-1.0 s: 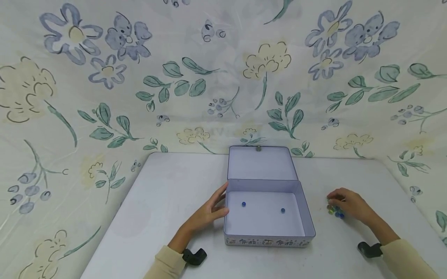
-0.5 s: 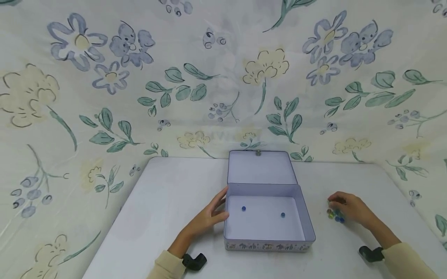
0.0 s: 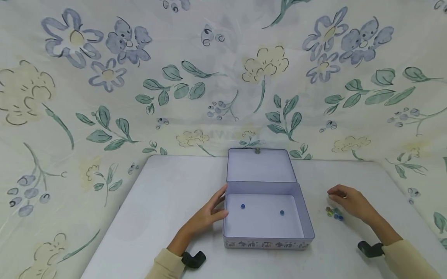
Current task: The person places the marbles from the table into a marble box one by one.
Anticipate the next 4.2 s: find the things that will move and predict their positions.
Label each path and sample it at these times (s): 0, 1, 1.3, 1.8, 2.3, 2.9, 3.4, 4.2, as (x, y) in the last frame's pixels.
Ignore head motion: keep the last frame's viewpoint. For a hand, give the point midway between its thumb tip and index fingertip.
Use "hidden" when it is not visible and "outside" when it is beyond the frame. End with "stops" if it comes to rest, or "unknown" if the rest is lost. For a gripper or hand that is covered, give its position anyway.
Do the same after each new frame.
green glass marble: (329, 195) (312, 186) (310, 186) (303, 184) (289, 182) (271, 182) (263, 184) (252, 193)
right hand: (315, 195) (300, 185) (298, 186) (291, 183) (277, 182) (259, 182) (251, 184) (240, 192)

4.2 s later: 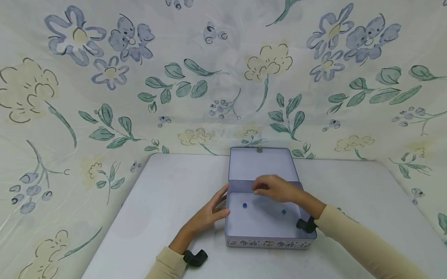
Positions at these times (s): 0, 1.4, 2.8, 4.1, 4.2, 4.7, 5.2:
green glass marble: (254, 191) (247, 205) (246, 195) (237, 202) (238, 202) (248, 202) (248, 202)
right hand: (242, 191) (236, 203) (238, 204) (235, 205) (234, 203) (247, 193) (280, 185)

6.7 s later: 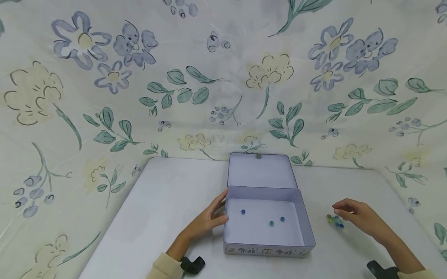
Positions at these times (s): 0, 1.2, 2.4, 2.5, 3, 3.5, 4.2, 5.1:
dark blue glass marble: (342, 226) (340, 222) (339, 224) (339, 224) (342, 223) (344, 222) (343, 219) (329, 209)
right hand: (319, 208) (325, 222) (326, 224) (326, 224) (328, 222) (329, 222) (328, 218) (315, 209)

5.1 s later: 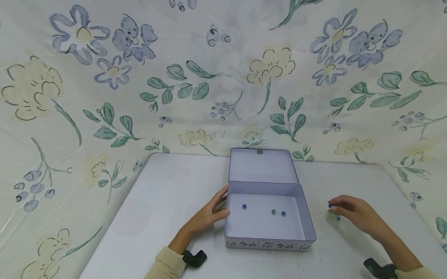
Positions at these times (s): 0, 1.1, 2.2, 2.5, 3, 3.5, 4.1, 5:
dark blue glass marble: (330, 205) (309, 194) (283, 188) (277, 188) (269, 189) (263, 191) (257, 195) (254, 199)
right hand: (315, 205) (296, 193) (270, 188) (265, 187) (257, 188) (251, 191) (247, 194) (244, 199)

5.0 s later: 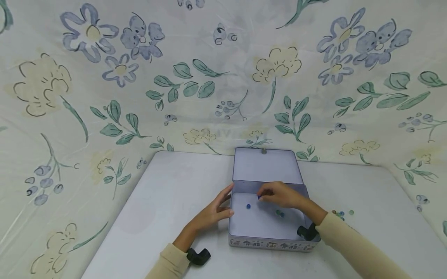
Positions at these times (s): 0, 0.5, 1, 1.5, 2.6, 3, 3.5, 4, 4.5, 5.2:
dark blue glass marble: (259, 198) (259, 199) (258, 202) (259, 203) (266, 216) stops
right hand: (248, 197) (247, 200) (247, 204) (247, 205) (246, 202) (247, 198) (265, 188) (302, 184) (334, 189) (343, 201)

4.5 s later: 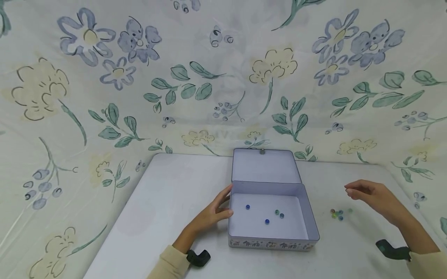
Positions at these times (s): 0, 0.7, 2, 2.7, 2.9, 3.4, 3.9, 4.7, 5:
pale clear glass marble: (350, 211) (350, 211) (350, 210) (350, 210) (350, 208) (350, 205) (346, 199) (335, 194) (330, 192)
right hand: (332, 188) (341, 200) (335, 208) (335, 206) (336, 205) (335, 203) (331, 198) (322, 192) (316, 190)

